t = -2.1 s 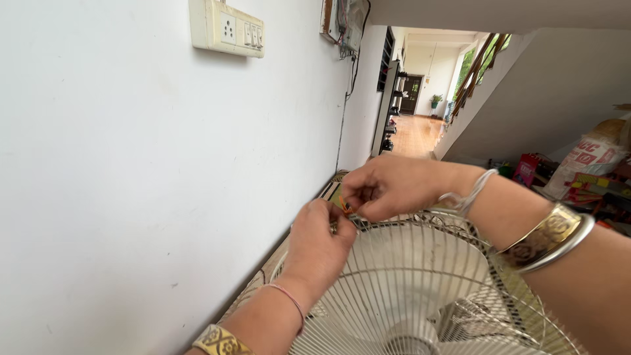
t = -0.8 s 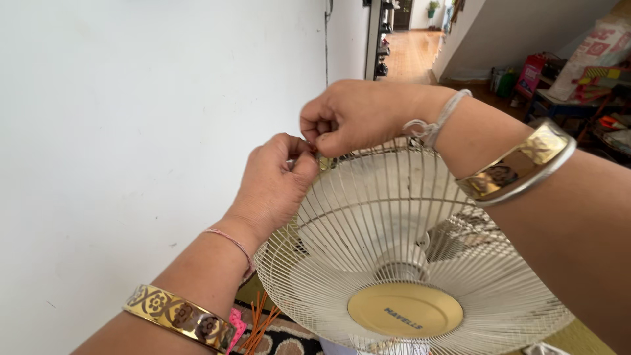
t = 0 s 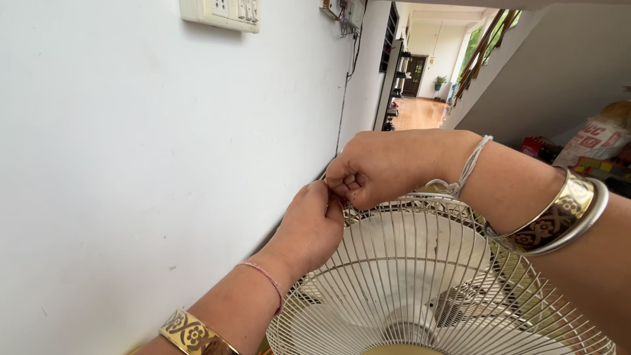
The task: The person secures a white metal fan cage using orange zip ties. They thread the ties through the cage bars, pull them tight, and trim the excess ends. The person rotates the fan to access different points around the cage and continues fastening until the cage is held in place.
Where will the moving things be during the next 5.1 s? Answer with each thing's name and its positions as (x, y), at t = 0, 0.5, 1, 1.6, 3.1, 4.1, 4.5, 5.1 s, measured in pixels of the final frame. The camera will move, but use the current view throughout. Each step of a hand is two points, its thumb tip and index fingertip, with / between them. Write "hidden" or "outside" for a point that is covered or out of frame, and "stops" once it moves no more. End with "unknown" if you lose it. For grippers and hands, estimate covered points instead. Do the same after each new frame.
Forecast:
orange zip tie: (342, 201) (348, 192) (341, 193) (336, 194) (359, 189) (357, 183) (352, 195) (334, 190)
left hand: (333, 202)/(333, 199) (341, 192)/(339, 195) (339, 209)/(340, 206) (333, 192)/(339, 198) (344, 205)/(343, 202) (332, 202)/(340, 199) (335, 177)/(334, 177) (336, 199)/(333, 198)
right hand: (356, 202)/(353, 199) (355, 191)/(349, 191) (350, 192)/(352, 189) (345, 197)/(351, 199) (371, 180)/(373, 187) (362, 181)/(367, 183) (363, 179)/(365, 183) (329, 182)/(339, 177)

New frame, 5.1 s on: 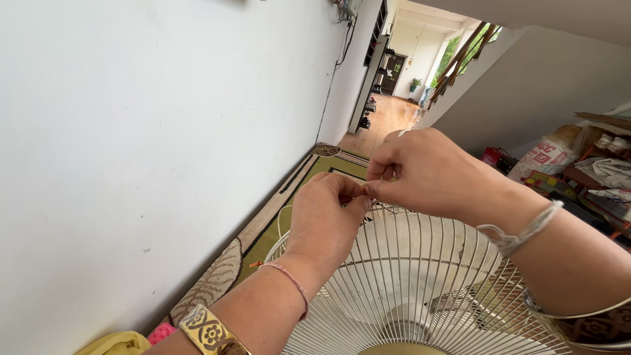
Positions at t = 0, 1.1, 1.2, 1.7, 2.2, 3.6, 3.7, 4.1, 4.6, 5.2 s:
right hand: (368, 184)/(375, 180) (375, 189)/(380, 186) (378, 188)/(385, 188) (384, 180)/(383, 186) (380, 195)/(393, 198) (375, 195)/(382, 199) (378, 196)/(379, 199) (380, 197)/(386, 200) (382, 193)/(385, 194) (383, 193)/(390, 196)

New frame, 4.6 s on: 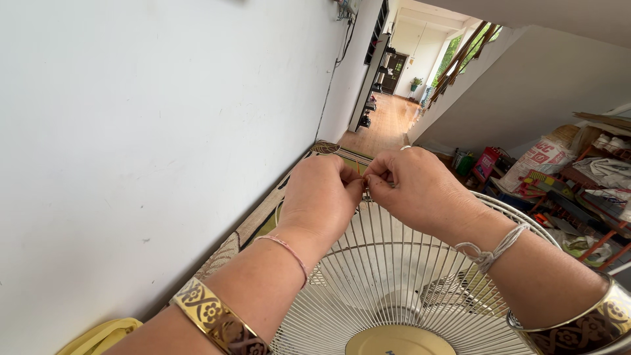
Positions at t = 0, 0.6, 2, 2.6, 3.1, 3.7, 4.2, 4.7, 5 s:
left hand: (360, 185)/(354, 186) (363, 186)/(355, 194) (359, 187)/(357, 184) (355, 189)/(352, 187) (346, 184)/(348, 186) (349, 186)/(347, 183) (348, 190)/(350, 186) (355, 188)/(353, 185) (353, 189)/(351, 185)
right hand: (371, 181)/(374, 183) (372, 181)/(379, 184) (376, 179)/(381, 186) (366, 183)/(377, 191) (360, 185)/(370, 185) (365, 187)/(380, 193) (384, 197)/(365, 185) (387, 190)/(379, 184) (378, 190)/(372, 176)

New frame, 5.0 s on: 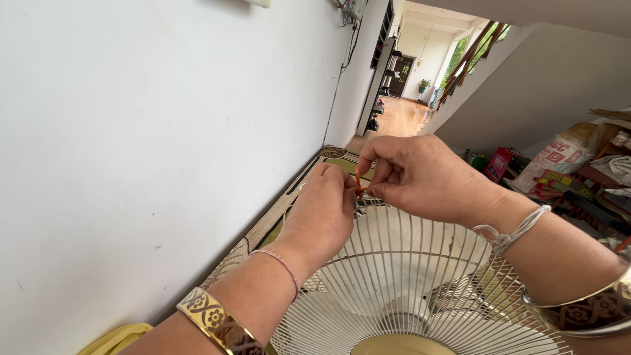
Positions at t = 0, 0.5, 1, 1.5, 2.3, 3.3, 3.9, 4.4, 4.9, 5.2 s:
orange zip tie: (359, 185) (361, 191) (367, 196) (367, 196) (369, 199) (361, 202) (360, 198) (360, 198) (366, 198) (373, 196)
left hand: (349, 191)/(347, 187) (347, 192)/(348, 193) (352, 193)/(353, 192) (351, 193)/(352, 193) (356, 198)/(356, 192) (356, 206)/(351, 198) (356, 206)/(356, 200) (355, 205)/(357, 200) (364, 201)/(364, 201) (361, 203)/(362, 208)
right hand: (373, 191)/(367, 178) (378, 189)/(364, 187) (366, 211)/(372, 198) (364, 208)/(369, 196) (375, 207)/(376, 201) (372, 209)/(376, 204) (371, 202)/(378, 195) (367, 199)/(378, 203) (371, 200)/(378, 203) (374, 212)/(376, 202)

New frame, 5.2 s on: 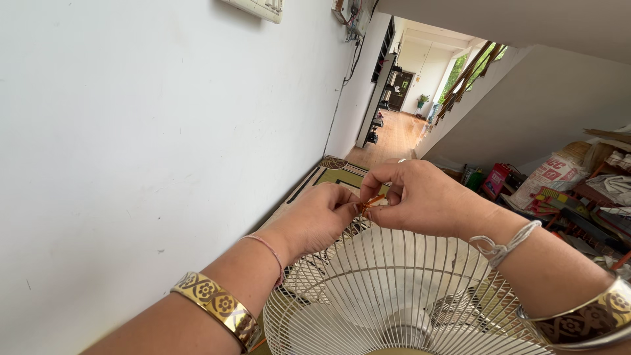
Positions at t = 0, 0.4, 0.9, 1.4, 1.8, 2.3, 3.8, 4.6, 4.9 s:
orange zip tie: (368, 203) (368, 201) (366, 202) (361, 209) hidden hidden (362, 204) (374, 190) (356, 194)
left hand: (356, 209)/(357, 214) (354, 203)/(353, 206) (355, 200)/(355, 211) (360, 210)/(357, 218) (349, 206)/(349, 219) (360, 207)/(355, 211) (354, 203)/(357, 204) (370, 205)/(360, 200) (345, 182)/(350, 195)
right hand: (369, 218)/(370, 208) (369, 220)/(361, 206) (370, 214)/(370, 203) (373, 215)/(371, 210) (373, 210)/(369, 203) (369, 206)/(360, 198) (370, 200)/(369, 196) (381, 177)/(385, 177) (372, 185)/(373, 176)

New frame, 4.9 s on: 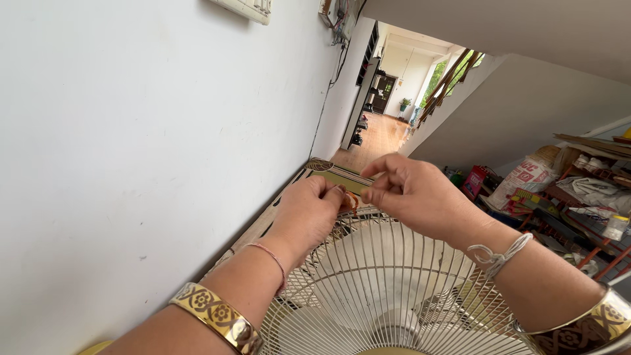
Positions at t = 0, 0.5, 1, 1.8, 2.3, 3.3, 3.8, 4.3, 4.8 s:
left hand: (342, 189)/(346, 202) (338, 217)/(333, 212) (344, 210)/(335, 208) (347, 210)/(346, 209) (365, 209)/(354, 211) (338, 194)/(340, 194) (342, 182)/(343, 187) (340, 181)/(343, 186) (341, 176)/(345, 181)
right hand: (368, 193)/(369, 184) (362, 207)/(370, 203) (363, 203)/(368, 197) (359, 202)/(363, 202) (370, 186)/(373, 190) (359, 216)/(359, 212) (354, 214)/(359, 209) (352, 215)/(347, 209) (351, 211)/(355, 207)

